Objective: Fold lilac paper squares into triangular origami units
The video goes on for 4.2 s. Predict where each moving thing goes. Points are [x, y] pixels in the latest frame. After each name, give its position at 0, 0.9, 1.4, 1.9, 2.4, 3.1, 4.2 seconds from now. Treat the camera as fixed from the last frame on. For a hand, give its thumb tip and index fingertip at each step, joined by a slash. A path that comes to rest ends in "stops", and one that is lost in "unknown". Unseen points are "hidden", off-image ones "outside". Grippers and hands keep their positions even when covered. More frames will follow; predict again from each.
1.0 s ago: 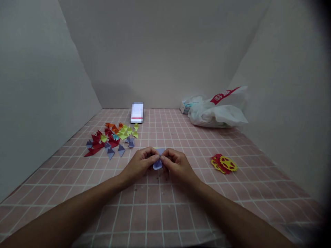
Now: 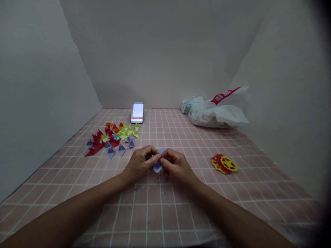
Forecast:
folded lilac origami paper: [158, 165] [160, 157] [160, 154] [162, 157] [161, 155] [162, 157] [161, 160]
left hand: [160, 156]/[159, 159] [153, 152]/[153, 155] [154, 151]/[151, 156] [155, 156]/[154, 161] [156, 154]/[153, 158] [160, 160]/[156, 159] [162, 157]/[160, 157]
right hand: [159, 159]/[161, 162] [163, 155]/[166, 161] [160, 156]/[164, 152] [167, 156]/[170, 156] [161, 155]/[165, 150] [163, 154]/[166, 153] [165, 158]/[163, 158]

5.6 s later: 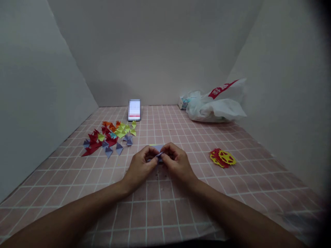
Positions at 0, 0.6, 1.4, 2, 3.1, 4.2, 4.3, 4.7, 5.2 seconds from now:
left hand: [159, 158]/[160, 156] [159, 153]/[159, 157] [160, 155]/[158, 158] [155, 151]/[153, 155] [156, 154]/[155, 157] stops

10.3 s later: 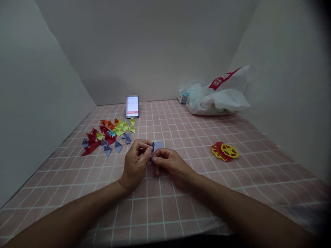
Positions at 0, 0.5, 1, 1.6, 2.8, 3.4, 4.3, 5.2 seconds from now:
folded lilac origami paper: [153, 150] [153, 150] [153, 152] [154, 157] stops
left hand: [150, 147]/[149, 150] [151, 147]/[150, 151] [152, 147]/[150, 149] [156, 150]/[153, 152] [154, 149]/[154, 153] [158, 148]/[156, 153] [155, 148]/[154, 153] [154, 149]/[155, 152]
right hand: [151, 159]/[155, 161] [150, 157]/[157, 160] [154, 151]/[159, 153] [155, 150]/[160, 150] [157, 150]/[162, 150] [157, 150]/[162, 151] [156, 149]/[159, 149] [154, 152]/[159, 149]

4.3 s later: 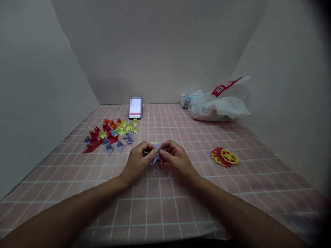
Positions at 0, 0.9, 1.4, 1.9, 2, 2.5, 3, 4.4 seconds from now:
right hand: [158, 151]/[161, 151] [156, 153]/[161, 151] [156, 154]/[161, 153] [159, 154]/[162, 155] [158, 153]/[161, 154] [161, 154]/[164, 158] [159, 154]/[162, 157] [160, 153]/[161, 153]

